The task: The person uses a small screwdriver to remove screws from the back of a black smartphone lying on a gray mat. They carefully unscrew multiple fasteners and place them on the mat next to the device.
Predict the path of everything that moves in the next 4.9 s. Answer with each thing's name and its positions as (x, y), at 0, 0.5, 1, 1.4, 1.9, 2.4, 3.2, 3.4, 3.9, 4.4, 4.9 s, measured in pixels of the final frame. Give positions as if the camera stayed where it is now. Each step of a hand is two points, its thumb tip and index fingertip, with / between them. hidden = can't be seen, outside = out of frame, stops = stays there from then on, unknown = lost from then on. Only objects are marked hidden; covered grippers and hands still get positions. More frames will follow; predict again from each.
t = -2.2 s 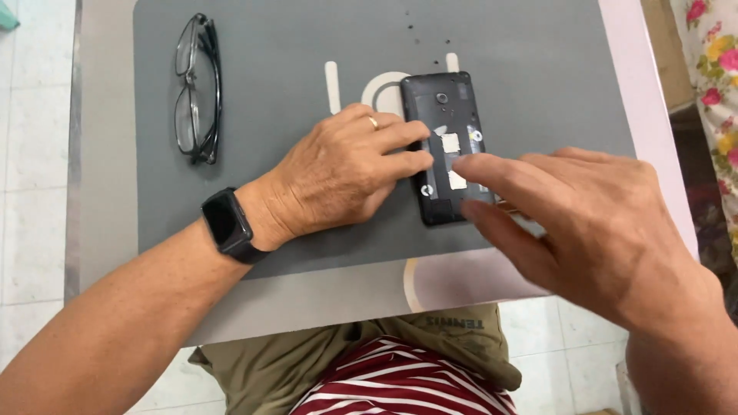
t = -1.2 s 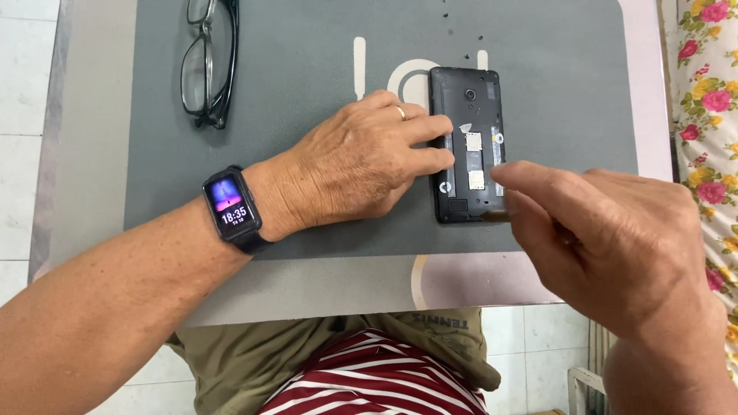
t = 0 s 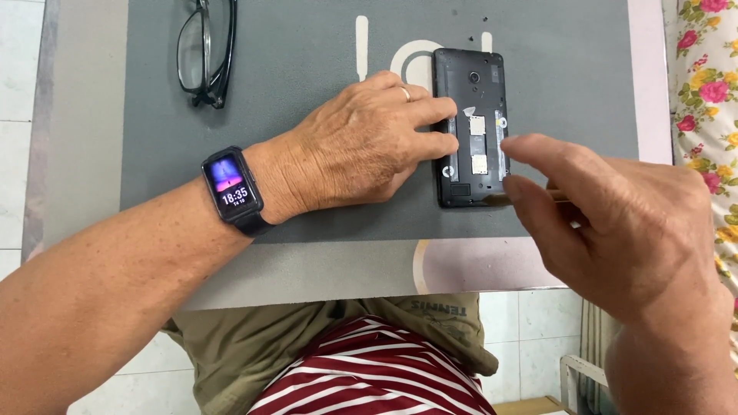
small brass-colored screwdriver: (547, 196) (540, 200) (536, 199) (541, 197) (537, 198) (544, 199) (532, 205) (542, 206) (546, 206) (541, 208) (535, 205)
left hand: (410, 134)/(426, 148) (411, 135)/(426, 149) (415, 137)/(423, 151) (417, 142)/(429, 149) (419, 142)/(426, 151) (420, 144)/(431, 150) (417, 145)/(429, 149) (419, 150)/(432, 150) stops
right hand: (524, 171)/(517, 150) (547, 179)/(508, 151) (520, 176)/(509, 158) (503, 182)/(513, 153) (518, 184)/(508, 165) (529, 174)/(518, 143) (514, 191)/(498, 170) (528, 193)/(520, 163) (532, 174)/(527, 154) (543, 186)/(514, 161) (515, 187)/(507, 171)

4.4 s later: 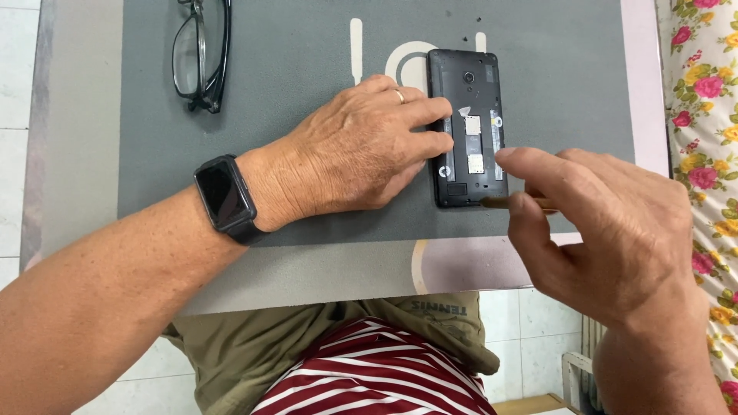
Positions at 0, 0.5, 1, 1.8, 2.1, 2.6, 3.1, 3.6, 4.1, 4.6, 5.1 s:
small brass-colored screwdriver: (535, 204) (529, 202) (537, 198) (536, 190) (542, 197) (538, 202) (537, 201) (540, 196) (536, 197) (523, 193) (529, 194)
left hand: (419, 150)/(425, 150) (418, 152)/(426, 149) (419, 148)/(421, 150) (420, 151)/(420, 152) (421, 148)/(422, 151) (421, 152)/(423, 151) (421, 153)/(425, 150) (419, 153)/(423, 151) (419, 148)/(421, 150) (415, 153)/(428, 148) (416, 153)/(443, 139)
right hand: (537, 183)/(508, 158) (509, 184)/(500, 168) (504, 185)/(500, 163) (501, 187)/(509, 140) (514, 167)/(531, 143) (538, 184)/(516, 157) (525, 181)/(519, 155) (518, 182)/(518, 149) (521, 194)/(500, 161) (517, 186)/(502, 157) (517, 198)/(512, 161)

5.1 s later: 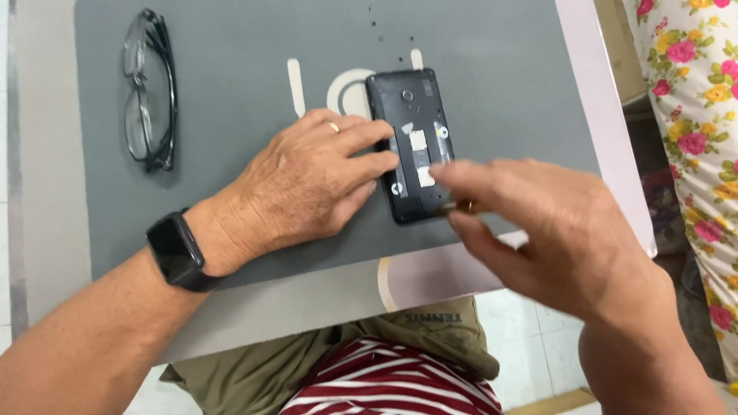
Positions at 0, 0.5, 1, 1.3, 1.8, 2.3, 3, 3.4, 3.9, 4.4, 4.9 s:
small brass-colored screwdriver: (466, 207) hidden hidden hidden hidden hidden hidden (475, 201) (479, 199) (478, 202) (463, 199)
left hand: (368, 179)/(388, 163) (372, 179)/(386, 166) (371, 180)/(385, 168) (368, 184)/(378, 172) (369, 181)/(376, 175) (369, 184)/(374, 177) (372, 185)/(375, 179) (352, 149)/(345, 145) (328, 126)/(334, 150) (347, 138)/(352, 148) (353, 148)/(356, 152)
right hand: (459, 212)/(441, 180) (456, 216)/(441, 186) (449, 205)/(431, 171) (439, 210)/(420, 182) (439, 208)/(432, 176) (452, 204)/(433, 173) (454, 203)/(443, 167) (451, 205)/(444, 159) (461, 201)/(451, 159) (465, 200)/(451, 163) (446, 192)/(432, 152)

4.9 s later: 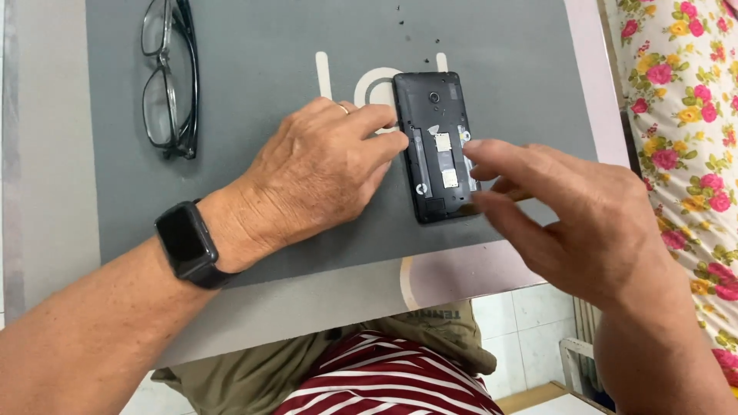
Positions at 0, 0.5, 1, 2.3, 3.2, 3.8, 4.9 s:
small brass-colored screwdriver: (498, 201) (486, 210) (509, 198) (512, 201) (505, 207) (495, 212) (503, 209)
left hand: (380, 145)/(384, 148) (383, 155)/(391, 146) (381, 145)/(388, 150) (383, 152)/(388, 157) (381, 148)/(386, 158) (396, 167)/(408, 164) (398, 156)/(395, 159)
right hand: (478, 193)/(473, 153) (499, 221)/(454, 190) (491, 202)/(484, 159) (515, 203)/(499, 165) (496, 195)/(490, 177) (505, 215)/(473, 186) (497, 216)/(486, 178)

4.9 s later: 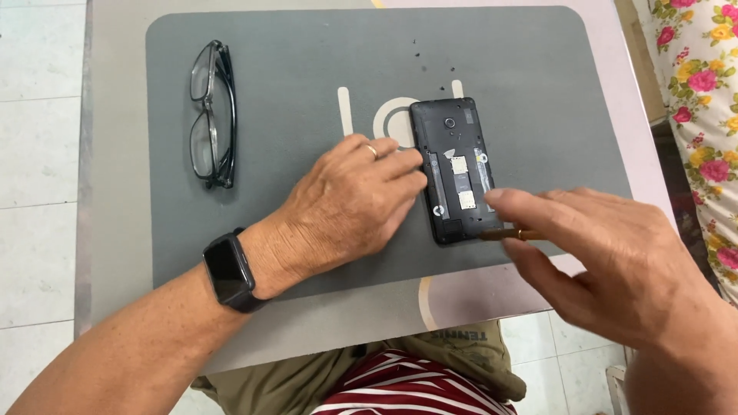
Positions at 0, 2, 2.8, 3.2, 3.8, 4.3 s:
small brass-colored screwdriver: (519, 234) hidden (478, 21) (471, 25) (500, 53) (506, 118)
tiny screw: (414, 40) (414, 40) (414, 40) (414, 40) (438, 60) (447, 130)
left hand: (415, 182)/(412, 185) (400, 187)/(405, 180) (402, 178)/(403, 181) (401, 182)/(402, 182) (396, 169)/(400, 176) (395, 167)/(398, 175)
right hand: (513, 240)/(500, 203) (526, 23)/(528, 19) (476, 9)/outside (467, 15)/outside (508, 48)/(514, 12) (514, 111)/(517, 80)

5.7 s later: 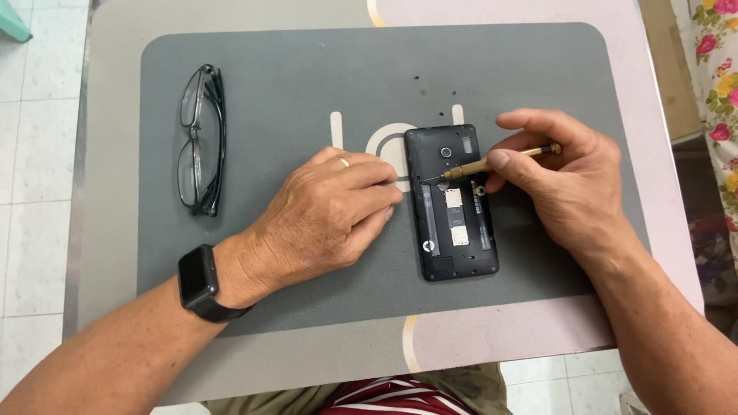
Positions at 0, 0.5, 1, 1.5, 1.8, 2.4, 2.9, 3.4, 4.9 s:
small brass-colored screwdriver: (490, 164) (488, 164) (488, 164) (487, 163) (490, 165) (480, 162) (444, 168) (433, 176) (440, 172)
right hand: (492, 156)/(499, 123) (488, 158)/(494, 124) (488, 159)/(493, 124) (490, 155)/(495, 124) (490, 158)/(493, 126) (479, 154)/(468, 121) (453, 167)/(401, 138) (435, 165)/(390, 138) (452, 143)/(403, 115)

